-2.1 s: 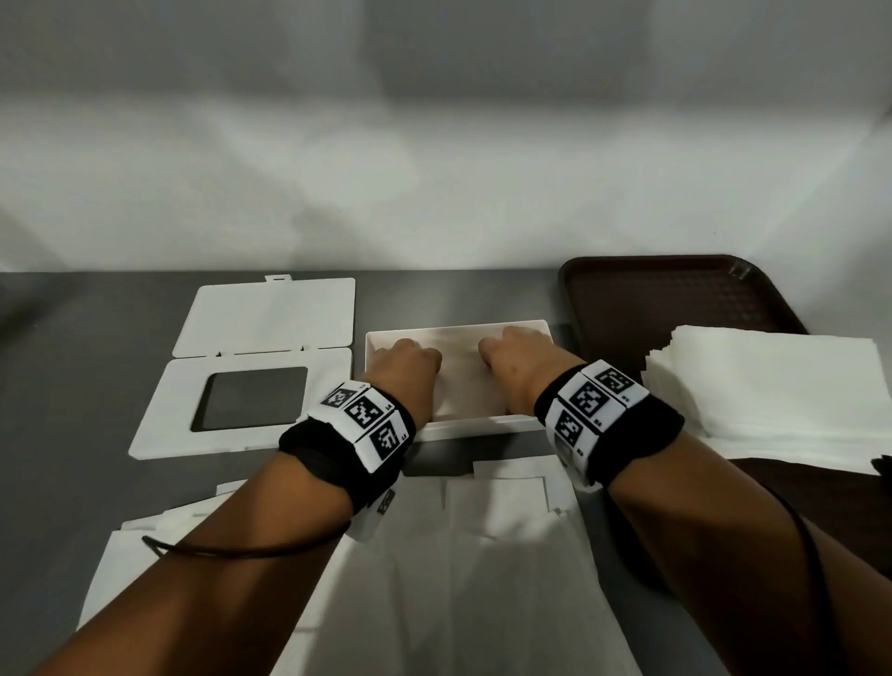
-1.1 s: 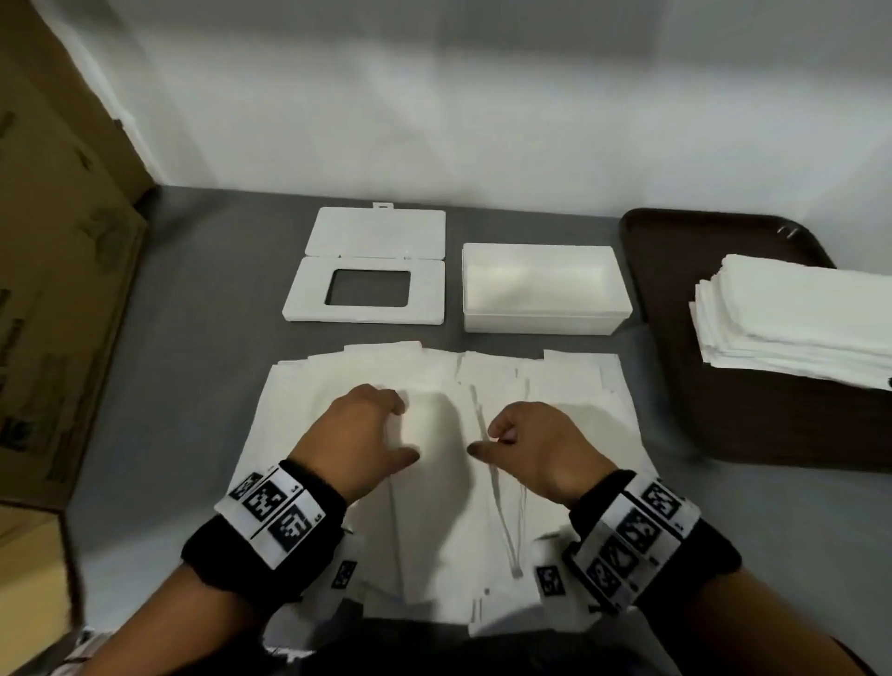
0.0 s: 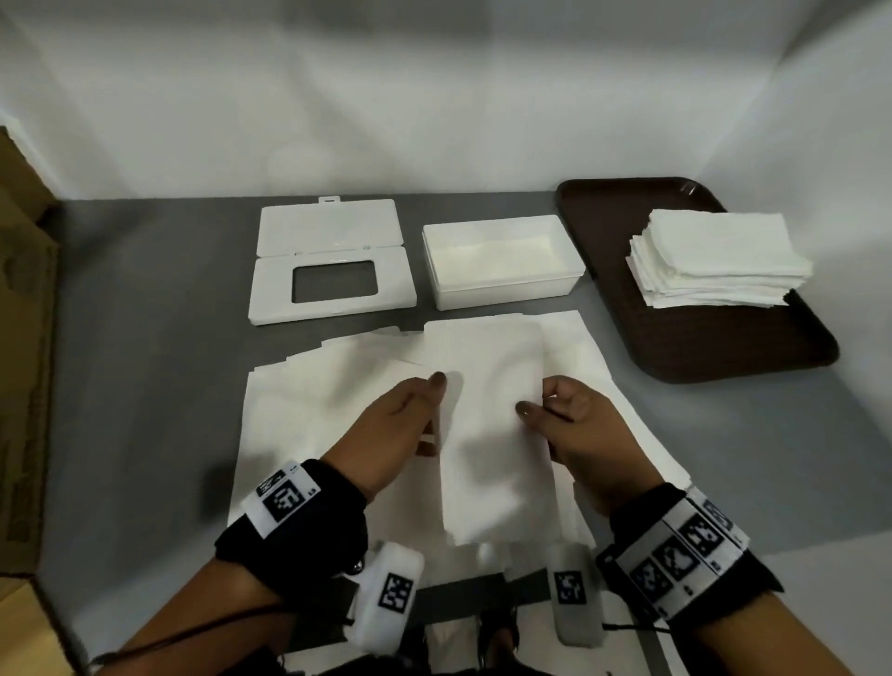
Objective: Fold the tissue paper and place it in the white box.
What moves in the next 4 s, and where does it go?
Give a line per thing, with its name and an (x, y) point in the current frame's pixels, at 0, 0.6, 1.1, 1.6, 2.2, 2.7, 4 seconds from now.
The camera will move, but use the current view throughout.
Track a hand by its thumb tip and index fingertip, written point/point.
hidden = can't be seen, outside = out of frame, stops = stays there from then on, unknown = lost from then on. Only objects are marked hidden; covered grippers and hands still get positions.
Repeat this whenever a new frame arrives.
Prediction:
white folded tissue: (491, 425) (511, 424) (501, 411) (489, 409) (514, 383) (556, 311) (504, 246)
left hand: (440, 377)/(439, 416) (449, 370)/(453, 380) (437, 376)/(445, 388) (433, 375)/(440, 386) (489, 331)/(497, 343) (510, 333)/(509, 316) (451, 245)/(438, 215)
right hand: (522, 403)/(521, 407) (542, 373)/(552, 377) (528, 362)/(526, 367) (510, 368)/(511, 372) (518, 309)/(527, 269) (584, 262)/(570, 253) (555, 241)/(564, 250)

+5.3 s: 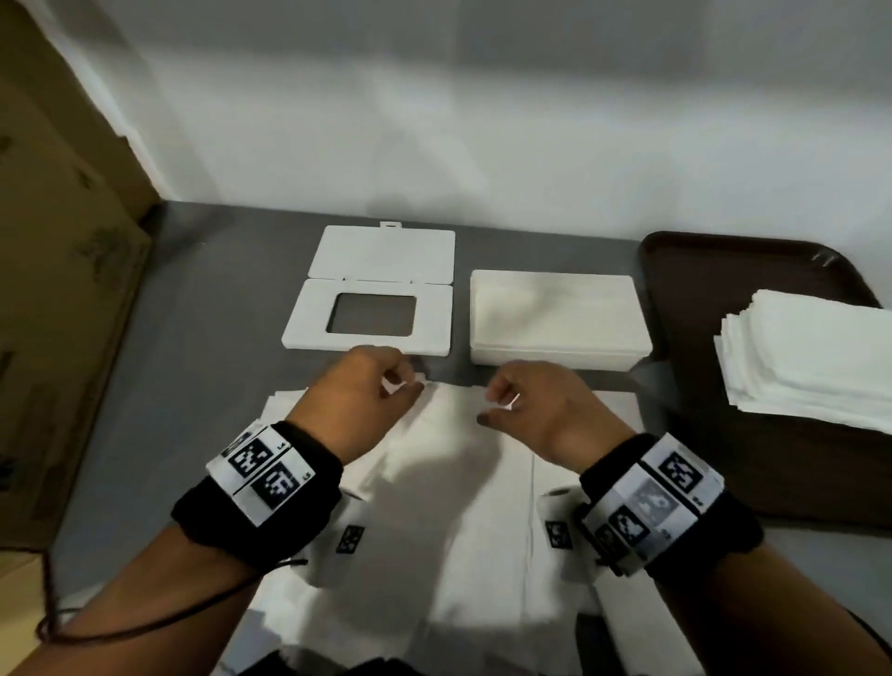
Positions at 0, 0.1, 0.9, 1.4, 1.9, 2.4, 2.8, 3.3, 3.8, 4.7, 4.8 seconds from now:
white folded tissue: (439, 488) (439, 488) (367, 546) (374, 547) (436, 533) (404, 542) (394, 546) (390, 539) (398, 529) (500, 486) (529, 462)
left hand: (419, 383)/(411, 388) (391, 422)/(379, 420) (372, 515)/(359, 457) (383, 447)/(391, 472) (383, 439)/(398, 437) (366, 429)/(410, 458) (368, 428)/(409, 453) (344, 424)/(408, 455) (376, 436)/(406, 451) (488, 435)/(488, 451) (504, 443)/(511, 435)
right hand: (476, 414)/(488, 400) (454, 455)/(466, 426) (434, 471)/(459, 446) (472, 444)/(474, 429) (527, 435)/(521, 443) (472, 444)/(475, 463) (466, 460)/(450, 472) (463, 451)/(453, 455) (467, 438)/(475, 459) (518, 433)/(510, 416) (554, 414)/(546, 401)

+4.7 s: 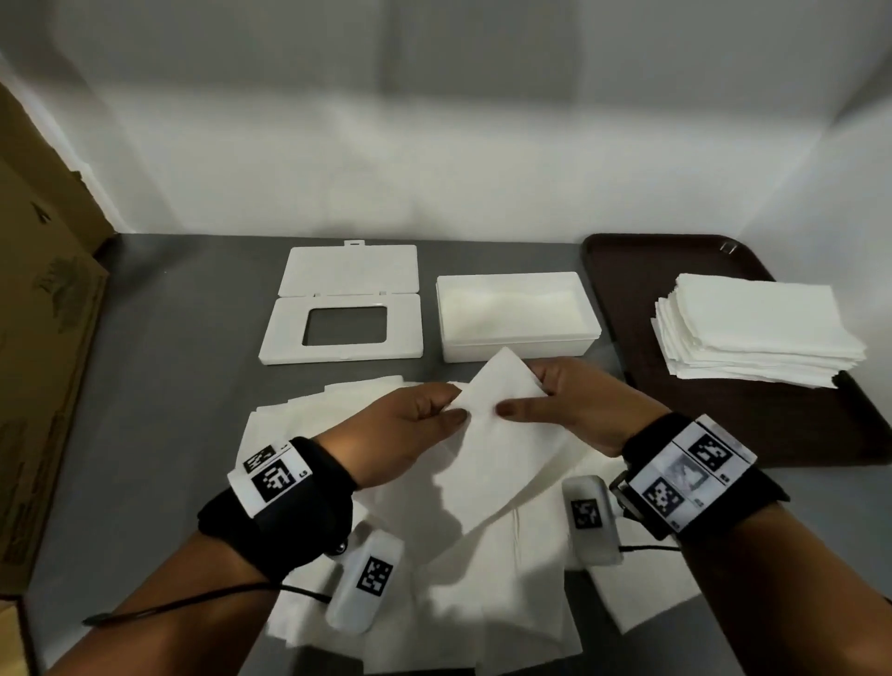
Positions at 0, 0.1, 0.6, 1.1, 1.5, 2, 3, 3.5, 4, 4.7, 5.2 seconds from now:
white folded tissue: (488, 446) (509, 424) (535, 299) (523, 298) (510, 305) (510, 305) (510, 305) (510, 305) (510, 305) hidden hidden
white folded tissue: hidden hidden (528, 491) (528, 491) (528, 491) (528, 491) (566, 459) (570, 409) (544, 341) (514, 318) (509, 313)
left hand: (471, 409)/(472, 427) (485, 416)/(490, 412) (463, 304)/(447, 275) (470, 314)/(465, 268) (466, 310)/(447, 294) (476, 431)/(464, 413) (525, 468)/(503, 418) (548, 394)/(556, 391) (501, 364)/(494, 346) (463, 294)/(458, 270) (474, 312)/(467, 297)
right hand: (496, 407)/(487, 397) (525, 388)/(516, 379) (594, 303)/(590, 296) (559, 297)/(571, 293) (565, 300)/(586, 283) (546, 457)/(554, 418) (607, 428)/(594, 416) (636, 354)/(626, 332) (613, 294)/(604, 291) (575, 292)/(582, 299) (580, 301)/(602, 313)

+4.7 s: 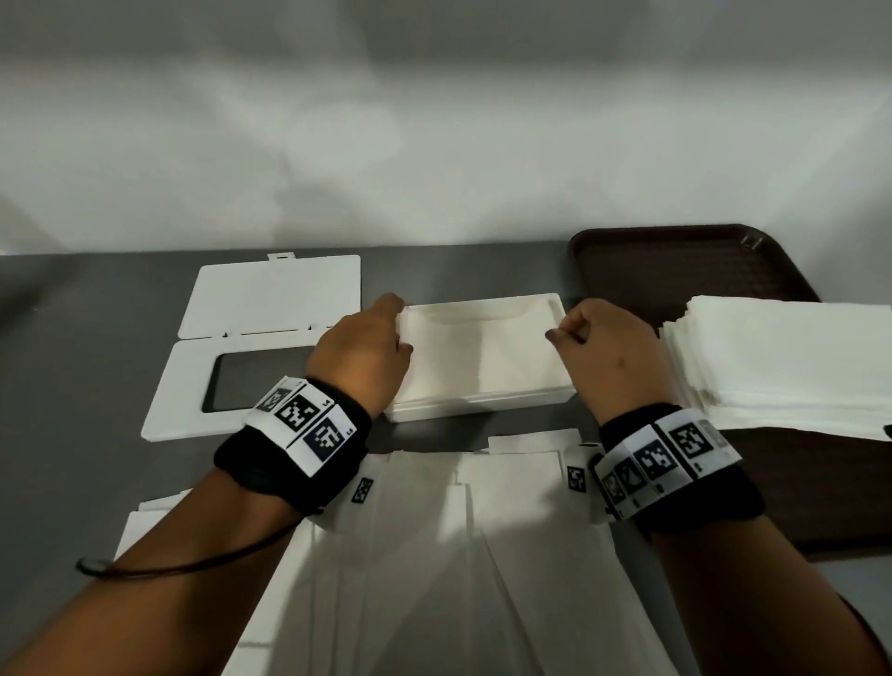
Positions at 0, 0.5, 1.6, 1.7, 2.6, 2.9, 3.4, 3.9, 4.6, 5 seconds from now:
white folded tissue: (564, 571) (564, 571) (572, 580) (574, 584) (527, 418) (492, 340) (475, 352) (482, 352) (459, 393) (459, 393)
left hand: (407, 337)/(402, 302) (417, 370)/(409, 345) (542, 586)/(525, 502) (550, 580)/(530, 512) (449, 376)/(443, 370) (385, 328)/(375, 329) (407, 355)/(385, 329) (448, 386)/(449, 336) (433, 397)/(435, 373) (377, 567)/(367, 524)
right hand: (556, 326)/(565, 334) (561, 348)/(591, 363) outside/(657, 639) outside/(658, 640) (594, 509)/(587, 494) (586, 363)/(586, 359) (543, 335)/(552, 334) (524, 370)/(519, 330) (511, 382)/(516, 360) (451, 559)/(483, 564)

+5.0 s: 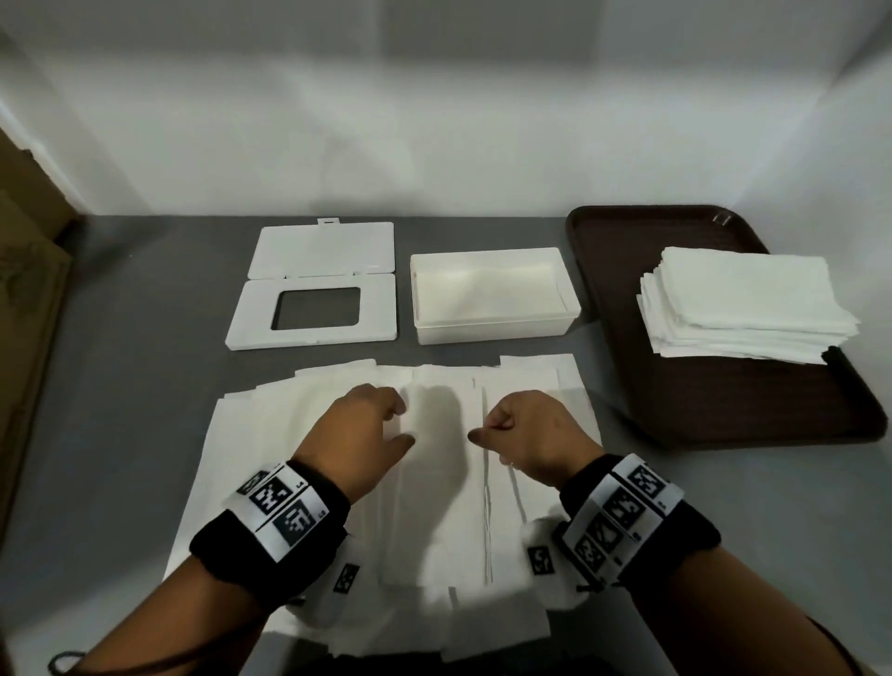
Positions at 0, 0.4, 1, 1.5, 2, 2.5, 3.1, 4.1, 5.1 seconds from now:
white folded tissue: (439, 481) (441, 477) (476, 451) (498, 399) (519, 331) (493, 278) (491, 290) stops
white folded tissue: hidden hidden hidden hidden hidden (537, 455) (537, 455) (527, 453) (543, 433)
left hand: (414, 435)/(405, 408) (413, 464)/(406, 421) (407, 426)/(405, 417) (467, 377)/(476, 389) (481, 374)/(467, 344) (436, 278)/(414, 230) (441, 291)/(425, 260) (472, 479)/(457, 432) (520, 384)/(524, 398)
right hand: (471, 430)/(495, 439) (458, 437)/(493, 453) (503, 417)/(511, 425) (533, 349)/(535, 352) (573, 279)/(571, 281) (558, 254)/(567, 266) (551, 287)/(575, 293) (534, 453)/(574, 438) (569, 415)/(557, 397)

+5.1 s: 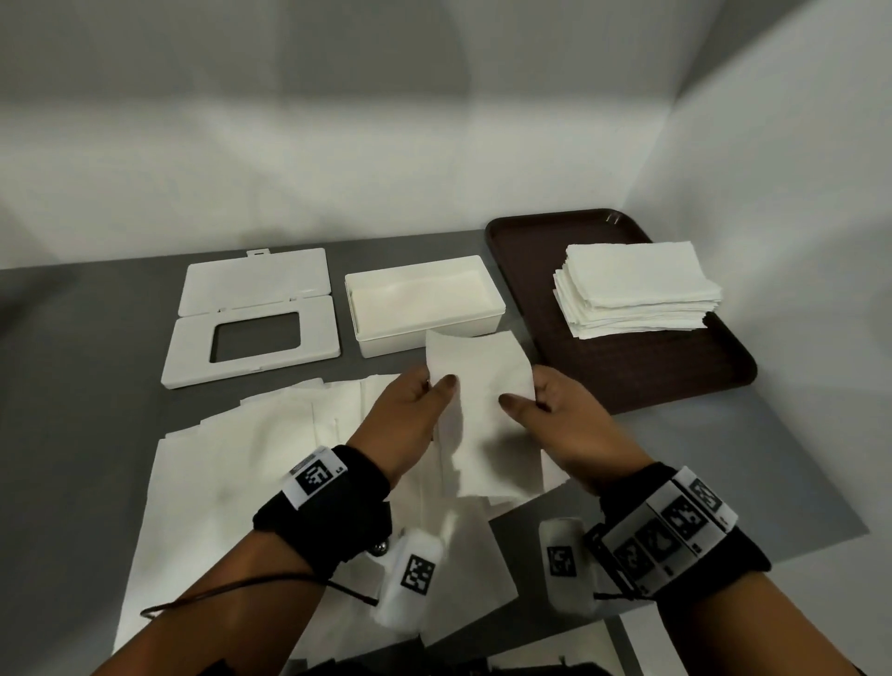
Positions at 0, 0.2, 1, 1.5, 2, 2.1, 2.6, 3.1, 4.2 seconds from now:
white folded tissue: (484, 414) (487, 398) (442, 289) (427, 299) stops
white folded tissue: hidden (509, 457) (509, 457) (509, 457) (509, 457) (509, 457) (509, 457) (499, 430) (505, 388)
left hand: (455, 371)/(463, 385) (457, 378)/(471, 390) (379, 291)/(358, 267) (378, 302)/(361, 258) (399, 310)/(385, 289) (414, 329)/(404, 311) (436, 412)/(425, 393) (424, 429)/(412, 409) (492, 364)/(505, 364)
right hand: (502, 393)/(491, 380) (505, 365)/(493, 356) (508, 277)/(499, 278) (479, 285)/(489, 279) (491, 327)/(508, 326) (496, 363)/(519, 356) (504, 441)/(541, 410) (511, 439)/(539, 407) (517, 350)/(514, 346)

